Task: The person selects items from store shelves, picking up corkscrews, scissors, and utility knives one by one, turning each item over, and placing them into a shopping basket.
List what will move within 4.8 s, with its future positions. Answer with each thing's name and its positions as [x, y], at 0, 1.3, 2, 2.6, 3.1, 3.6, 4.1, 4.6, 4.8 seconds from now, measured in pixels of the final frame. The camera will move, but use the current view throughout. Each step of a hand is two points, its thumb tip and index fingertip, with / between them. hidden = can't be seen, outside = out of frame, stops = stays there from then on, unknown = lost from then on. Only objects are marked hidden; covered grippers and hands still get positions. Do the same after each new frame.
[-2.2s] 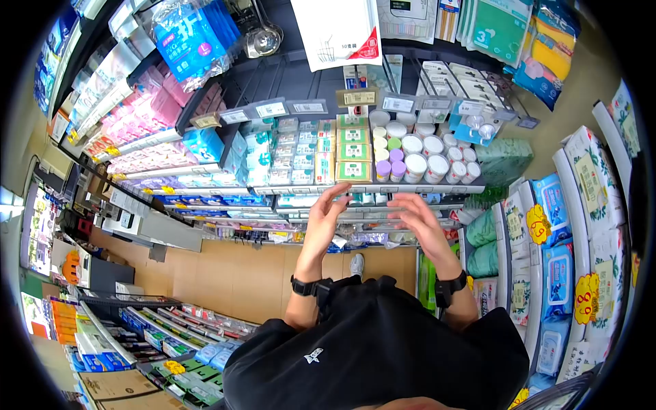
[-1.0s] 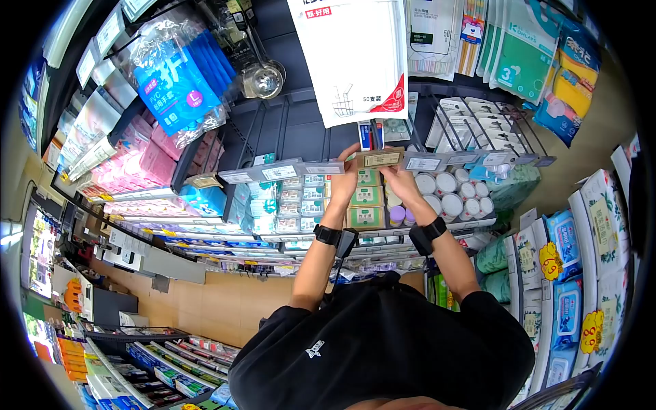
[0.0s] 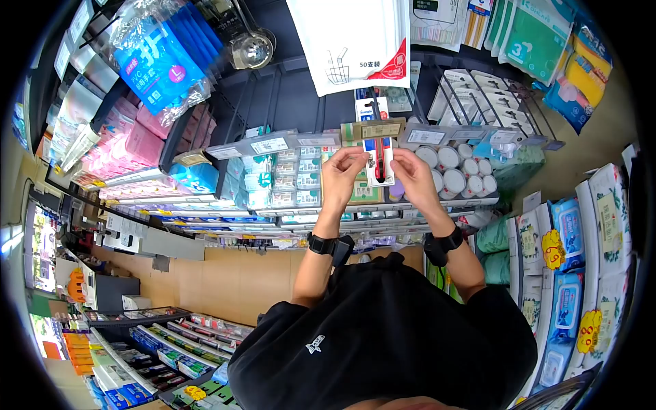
packaged red utility knife: [379, 159] [410, 246] [432, 338] [423, 357] [424, 362] [424, 357] [432, 353] stops
left hand: [366, 157]/[365, 150] [385, 241]/[385, 232] [407, 313]/[407, 305] [414, 335]/[413, 312] [413, 335]/[412, 317] [403, 328]/[404, 316] [409, 326]/[413, 315] stops
right hand: [392, 163]/[387, 154] [419, 251]/[417, 231] [438, 316]/[438, 299] [412, 344]/[419, 316] [416, 344]/[424, 320] [429, 333]/[432, 320] [436, 330]/[439, 316] stops

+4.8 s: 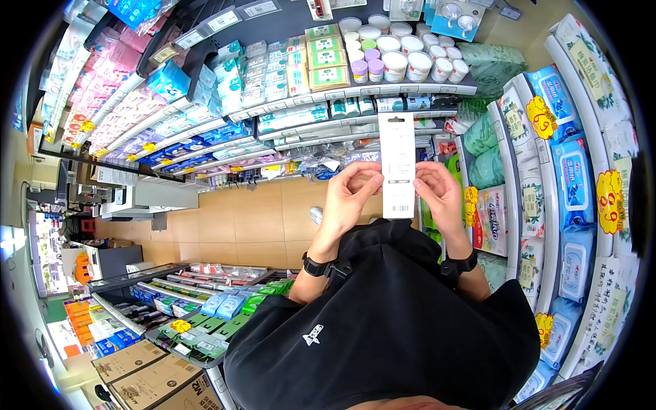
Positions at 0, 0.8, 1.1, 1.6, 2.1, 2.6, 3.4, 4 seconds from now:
packaged red utility knife: [398, 166] [401, 174] [399, 177] [402, 183] [405, 210] [381, 287] [427, 376] outside
left hand: [380, 178]/[380, 167] [400, 190]/[396, 169] [401, 189]/[397, 173] [386, 187]/[387, 182] [390, 216]/[391, 210] [366, 292]/[367, 284] [420, 373]/[423, 367] [467, 408]/[470, 404]
right hand: [416, 183]/[416, 168] [410, 187]/[410, 170] [405, 193]/[400, 178] [419, 190]/[413, 182] [421, 223]/[419, 210] [394, 306]/[395, 293] [425, 388]/[428, 384] outside

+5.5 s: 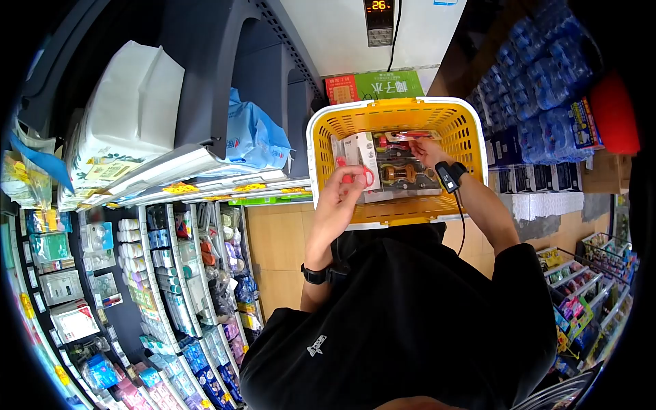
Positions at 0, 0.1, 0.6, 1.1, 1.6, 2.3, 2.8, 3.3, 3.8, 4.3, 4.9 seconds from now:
left hand: [362, 179]/[363, 175] [364, 178]/[363, 174] [361, 178]/[361, 173] [309, 230]/[311, 217] [224, 333]/[223, 324] [206, 367]/[206, 362] [173, 349]/[173, 345] [153, 331]/[154, 327] [138, 323]/[137, 320] [115, 310]/[114, 310] [115, 307]/[112, 306]
right hand: [416, 137]/[414, 138] [415, 137]/[413, 136] [407, 142]/[403, 145] [352, 204]/[340, 208] [236, 310]/[234, 310] [203, 356]/[204, 356] [159, 327]/[161, 329] [136, 305]/[139, 307] [120, 298]/[121, 300] [115, 301]/[114, 298] [118, 300]/[113, 296]

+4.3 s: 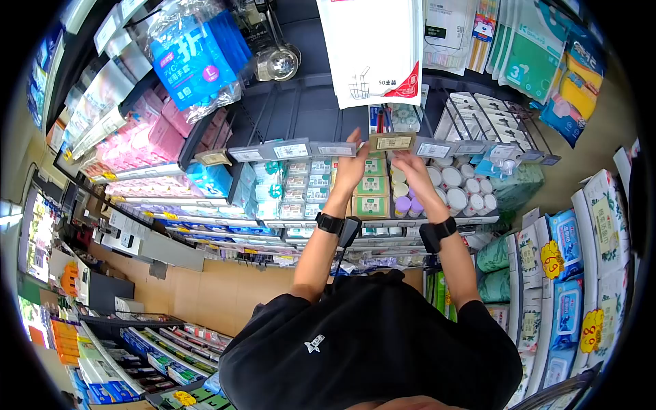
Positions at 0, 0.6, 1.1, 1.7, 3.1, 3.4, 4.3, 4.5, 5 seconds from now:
packaged red utility knife: [380, 123] [381, 132] [383, 143] [386, 160] [422, 300] [427, 320] [428, 332] [429, 328] [426, 326]
left hand: [367, 144]/[359, 130] [371, 140]/[366, 125] [372, 150]/[372, 143] [376, 170]/[375, 162] [407, 312]/[409, 305] [413, 331]/[415, 324] [424, 348]/[423, 332] [416, 338]/[417, 329] [414, 338]/[414, 330]
right hand: [395, 162]/[392, 148] [385, 153]/[389, 135] [396, 154]/[396, 147] [400, 176]/[397, 167] [434, 319]/[436, 304] [437, 342]/[442, 325] [422, 357]/[428, 331] [432, 351]/[438, 333] [436, 346]/[439, 332]

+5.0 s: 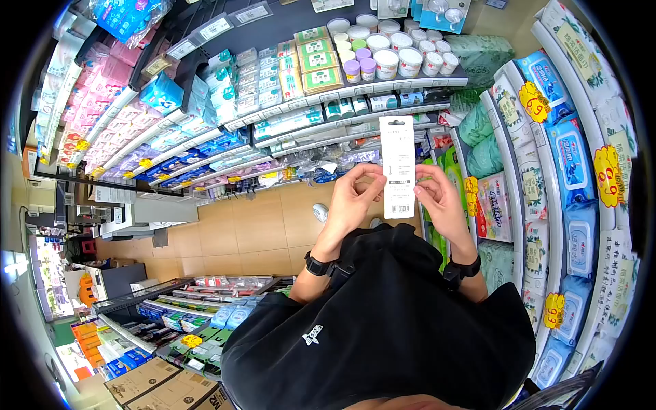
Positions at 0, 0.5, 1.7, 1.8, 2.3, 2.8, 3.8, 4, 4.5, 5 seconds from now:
packaged red utility knife: [398, 167] [399, 171] [408, 169] [406, 168] [408, 172] [407, 183] [414, 218] [411, 242] [416, 327] [448, 373]
left hand: [384, 180]/[383, 174] [381, 182]/[384, 176] [392, 181]/[393, 173] [395, 180]/[394, 172] [399, 183]/[396, 172] [411, 195]/[404, 175] [401, 217]/[400, 210] [396, 240]/[397, 235] [404, 326]/[407, 317] [445, 371]/[448, 364]
right hand: [416, 190]/[414, 171] [416, 193]/[415, 174] [423, 188]/[423, 169] [422, 189]/[424, 167] [416, 197]/[420, 170] [410, 207]/[406, 182] [428, 224]/[420, 219] [428, 251]/[420, 242] [426, 337]/[425, 325] [450, 382]/[456, 373]

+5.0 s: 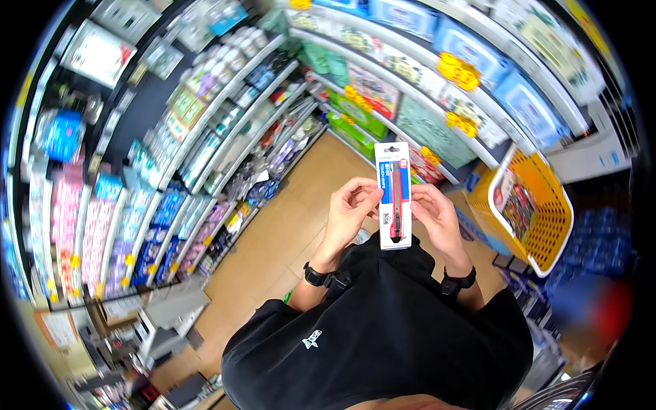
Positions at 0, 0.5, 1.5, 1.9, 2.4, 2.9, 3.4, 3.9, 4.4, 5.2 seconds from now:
packaged red utility knife: [394, 196] [499, 209] [539, 225] [531, 225] [509, 231] [505, 231] [505, 228] [502, 227] [504, 227] [513, 235]
left hand: [380, 192]/[380, 186] [494, 209]/[495, 195] [534, 213]/[535, 213] [531, 208]/[529, 207] [534, 200]/[528, 198] stops
right hand: [412, 204]/[408, 192] [505, 222]/[505, 214] [543, 240]/[547, 221] [535, 240]/[535, 229] [514, 243]/[513, 234] [510, 242]/[509, 235] [509, 235]/[506, 231] [502, 233]/[502, 228] stops

